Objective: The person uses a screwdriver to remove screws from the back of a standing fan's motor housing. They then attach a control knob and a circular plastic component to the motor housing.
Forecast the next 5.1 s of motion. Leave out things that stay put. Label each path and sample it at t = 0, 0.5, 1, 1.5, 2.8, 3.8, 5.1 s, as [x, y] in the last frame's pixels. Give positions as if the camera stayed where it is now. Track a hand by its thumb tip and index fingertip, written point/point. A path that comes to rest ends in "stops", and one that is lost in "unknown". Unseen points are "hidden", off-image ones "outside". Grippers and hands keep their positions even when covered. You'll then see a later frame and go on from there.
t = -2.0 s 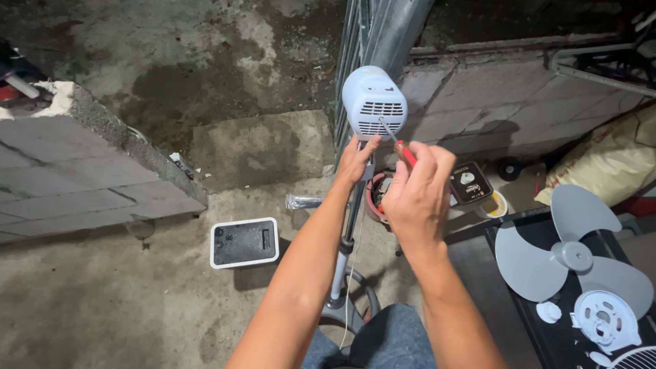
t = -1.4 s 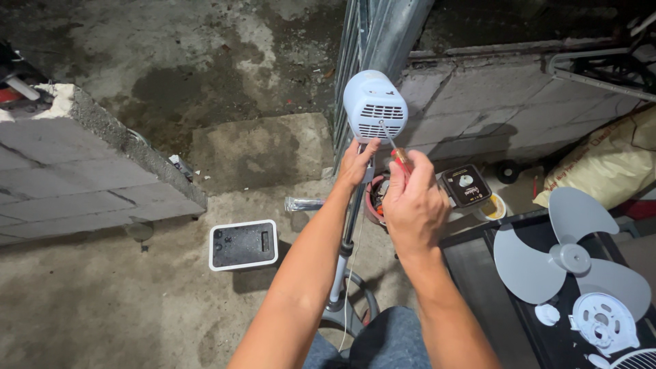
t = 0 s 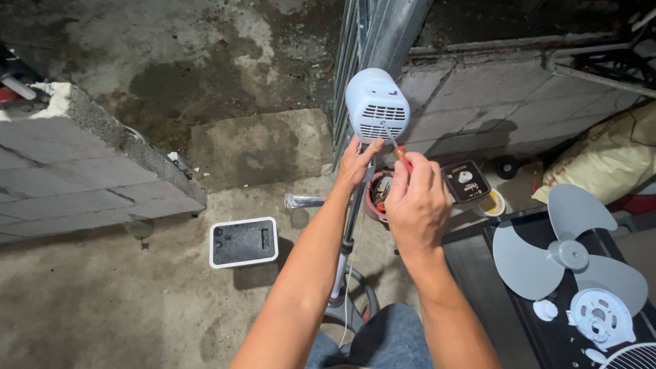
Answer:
standing fan with light blue motor housing: [376, 107] [378, 107] [378, 109] [379, 110] [384, 112] [382, 115] [387, 128]
red-handled screwdriver: [401, 153] [403, 155] [401, 155] [407, 159] [409, 152] [404, 167] [411, 174]
left hand: [380, 141]/[373, 132] [382, 142]/[373, 132] [384, 142]/[374, 130] [383, 145]/[375, 135] [387, 147]/[376, 137] [386, 152]/[376, 138] [376, 157]/[377, 144]
right hand: [399, 162]/[411, 151] [396, 175]/[419, 157] [399, 170]/[410, 158] [404, 163]/[422, 149] [409, 173]/[427, 154] [403, 184]/[421, 171] [410, 190]/[421, 177]

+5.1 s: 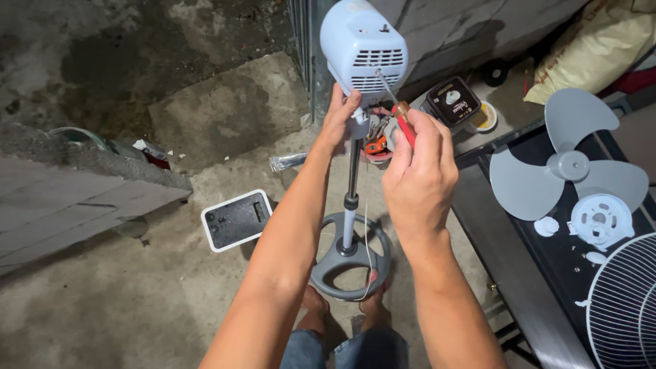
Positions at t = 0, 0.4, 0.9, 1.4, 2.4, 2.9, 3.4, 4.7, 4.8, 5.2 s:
standing fan with light blue motor housing: [363, 53] [348, 54] [324, 57] [303, 60] [300, 67] [295, 67] stops
red-handled screwdriver: [400, 110] [389, 109] [368, 114] [359, 121] [362, 131] [358, 131] [360, 130] [357, 132] [352, 134] [352, 130]
left hand: [356, 93]/[355, 76] [323, 85]/[350, 79] [296, 89]/[325, 78] [287, 98]/[303, 79] [291, 115]/[287, 80] [283, 106]/[287, 78] [283, 106]/[304, 97] [270, 91]/[282, 76] [268, 91]/[279, 77] [264, 89]/[281, 75]
right hand: [402, 130]/[413, 111] [395, 128]/[398, 108] [372, 136]/[389, 113] [370, 140]/[366, 129] [374, 148]/[377, 132] [365, 143]/[378, 132] [369, 146]/[380, 136] [365, 141]/[378, 126] [366, 150]/[375, 136] [365, 145]/[370, 124]

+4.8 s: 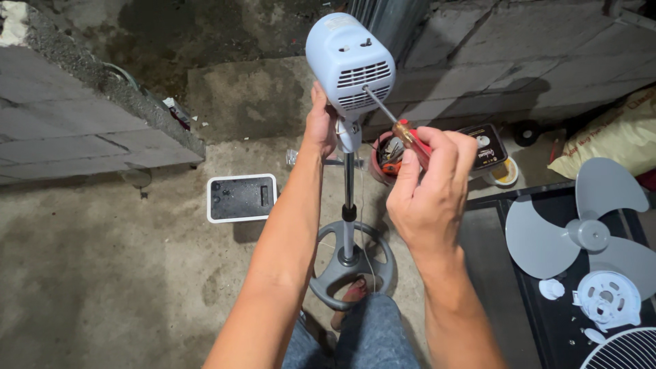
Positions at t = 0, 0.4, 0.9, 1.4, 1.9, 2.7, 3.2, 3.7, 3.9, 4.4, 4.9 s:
red-handled screwdriver: [402, 129] [402, 127] [399, 122] [394, 117] [394, 124] [392, 126] [393, 120] [392, 117] [396, 117] [398, 112] [390, 112]
left hand: [317, 84]/[331, 75] [315, 81]/[333, 74] [309, 76]/[330, 70] [309, 77]/[329, 73] [308, 78]/[330, 72] [312, 78]/[340, 70] [312, 77]/[333, 66] [312, 75]/[340, 65] [309, 76]/[338, 61] [306, 76]/[318, 58] [306, 79]/[322, 64]
right hand: [411, 149]/[426, 136] [410, 146]/[422, 124] [402, 139]/[420, 133] [401, 132]/[417, 125] [399, 141]/[414, 133] [398, 143]/[412, 130] [399, 139]/[411, 127] [399, 133]/[411, 124] [401, 137]/[411, 125] [407, 130]/[414, 118] [395, 130]/[409, 116]

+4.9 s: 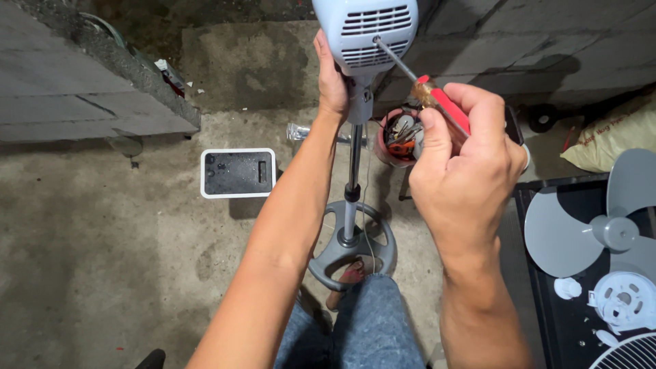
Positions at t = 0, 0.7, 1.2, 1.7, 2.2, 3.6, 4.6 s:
standing fan with light blue motor housing: [366, 29] [372, 36] [372, 37] [371, 35] [371, 29] [367, 18] [383, 32]
red-handled screwdriver: [426, 89] [425, 104] [427, 116] [433, 107] [425, 82] [420, 77] [430, 113]
left hand: [316, 41]/[334, 24] [322, 49]/[338, 40] [323, 52]/[348, 39] [361, 94]/[314, 34] [381, 61]/[319, 20] [380, 54]/[316, 19] [398, 83]/[333, 40]
right hand: [431, 112]/[450, 95] [434, 135]/[434, 115] [433, 150]/[440, 123] [437, 136]/[450, 112] [433, 111]/[436, 83] [428, 94]/[441, 72] [432, 120]/[435, 143]

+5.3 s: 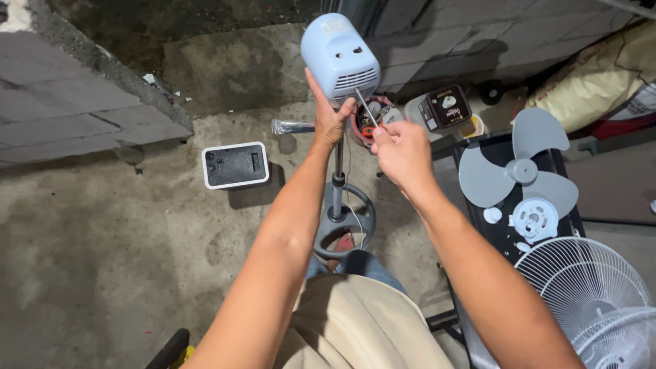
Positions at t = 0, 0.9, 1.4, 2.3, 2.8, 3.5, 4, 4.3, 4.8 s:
standing fan with light blue motor housing: [340, 62] [343, 72] [341, 73] [343, 75] [337, 73] [336, 77] [338, 77] [339, 78] [350, 82]
red-handled screwdriver: [376, 126] [374, 145] [377, 149] [384, 147] [379, 141] [380, 150] [379, 147] [379, 151] [396, 156]
left hand: [354, 102]/[306, 70] [357, 114]/[306, 77] [357, 118]/[303, 79] [356, 121]/[303, 77] [354, 114]/[300, 77] [355, 118]/[303, 85] [360, 120]/[304, 85] [363, 121]/[306, 87] [356, 132]/[303, 85]
right hand: [373, 125]/[373, 132] [377, 139]/[370, 138] [375, 145]/[371, 138] [381, 154]/[382, 138] [374, 146]/[383, 146] [386, 143]/[377, 157] [380, 148]/[381, 162] [381, 153]/[375, 165] [396, 161]/[392, 167]

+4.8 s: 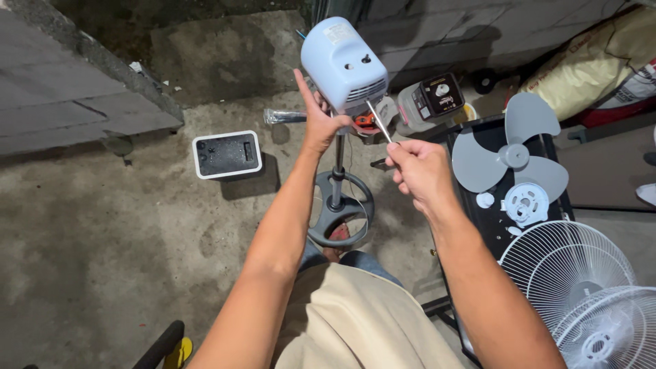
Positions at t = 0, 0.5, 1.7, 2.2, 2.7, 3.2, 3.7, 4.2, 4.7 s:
standing fan with light blue motor housing: [343, 69] [337, 82] [323, 107] [323, 112] [324, 101] [322, 105] [323, 107] [319, 112] [322, 116]
red-handled screwdriver: [391, 141] [390, 152] [372, 187] [370, 185] [370, 184] [365, 175] [366, 180] [365, 184] [368, 190]
left hand: [350, 119]/[296, 73] [306, 85]/[307, 69] [296, 103]/[293, 85] [336, 112]/[319, 96] [316, 99]/[313, 88] [315, 97]/[312, 94] [317, 98]/[317, 97] [306, 102]/[315, 104] [315, 107]/[320, 106]
right hand: [390, 146]/[387, 152] [393, 158]/[393, 159] [373, 192]/[372, 187] [366, 192]/[370, 186] [367, 189]/[376, 180] [368, 181]/[366, 180] [368, 184]/[367, 192] [366, 188]/[363, 197] [370, 192]/[367, 206]

